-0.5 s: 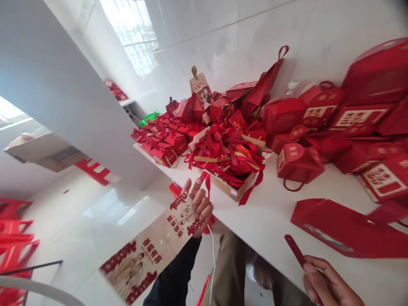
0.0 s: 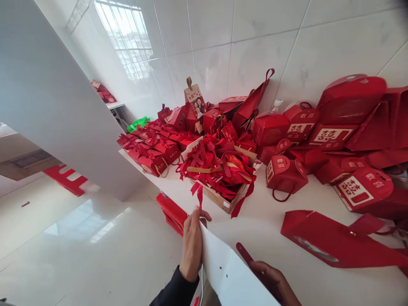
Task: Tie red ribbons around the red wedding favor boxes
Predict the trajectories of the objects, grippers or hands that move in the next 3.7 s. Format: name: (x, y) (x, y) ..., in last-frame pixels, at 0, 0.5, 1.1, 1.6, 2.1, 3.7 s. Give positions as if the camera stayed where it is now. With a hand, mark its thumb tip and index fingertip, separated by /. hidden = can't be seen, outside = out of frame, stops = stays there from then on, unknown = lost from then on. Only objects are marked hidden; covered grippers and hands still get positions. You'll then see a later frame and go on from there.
white printed wedding favor box card: (231, 274) (234, 258) (265, 212) (226, 213) (219, 200) (193, 199)
left hand: (200, 207)/(209, 223) (201, 246)/(208, 242) (206, 202)/(215, 194) (198, 193)/(210, 183) (201, 187)/(205, 185) unknown

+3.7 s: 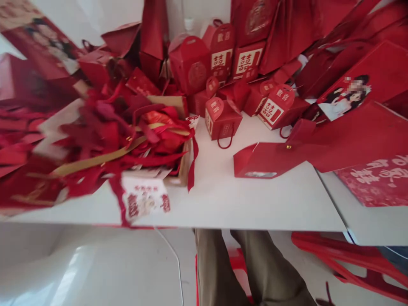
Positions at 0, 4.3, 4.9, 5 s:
tall beige favor box with couple picture: (45, 43) (3, 25) (28, 29) (28, 29)

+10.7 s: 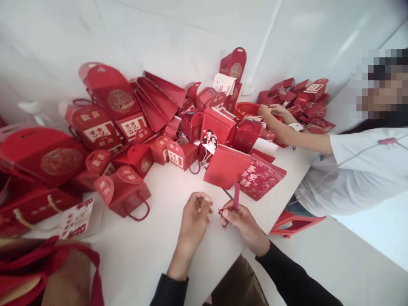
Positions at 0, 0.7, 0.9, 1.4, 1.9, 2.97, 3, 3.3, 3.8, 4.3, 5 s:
dark red ribbon strap: (237, 197) (262, 184) (251, 180) (225, 172) (207, 214) (192, 206) (191, 202) (191, 188) (183, 194) (189, 200) (187, 202)
flat red favor box: (226, 167) (218, 175) (211, 194) (199, 217) (186, 211) (181, 220) (181, 220) (182, 223) (188, 224) (191, 223) (195, 217)
left hand: (211, 193)/(209, 198) (213, 178)/(205, 174) (215, 209)/(214, 202) (179, 208)/(177, 201) (179, 217)/(178, 203) (174, 215)/(176, 210) (174, 215)/(176, 211) (179, 219)/(175, 217) (185, 219)/(181, 222) (185, 218)/(182, 220) (189, 221)/(184, 220)
right hand: (222, 209)/(222, 214) (244, 191)/(240, 194) (237, 191)/(232, 194) (215, 184)/(215, 185) (197, 212)/(193, 210) (190, 207)/(182, 207) (191, 206)/(184, 205) (188, 208)/(191, 211) (195, 199)/(182, 176) (191, 194)/(185, 194) (177, 204)/(181, 201)

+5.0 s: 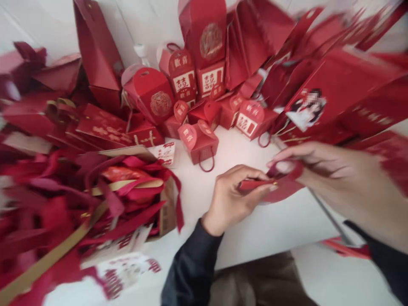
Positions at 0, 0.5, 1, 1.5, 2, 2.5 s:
dark red ribbon strap: (287, 168) (289, 170) (288, 173) (287, 177) (286, 177) (288, 186)
flat red favor box: (274, 187) (271, 188) (267, 190) stops
left hand: (279, 188)/(270, 185) (271, 186)/(265, 184) stops
right hand: (276, 166)/(272, 165) (282, 165)/(272, 165) (278, 170)/(272, 169) (280, 175)/(272, 174) (276, 174)/(273, 174) (283, 185)/(272, 174)

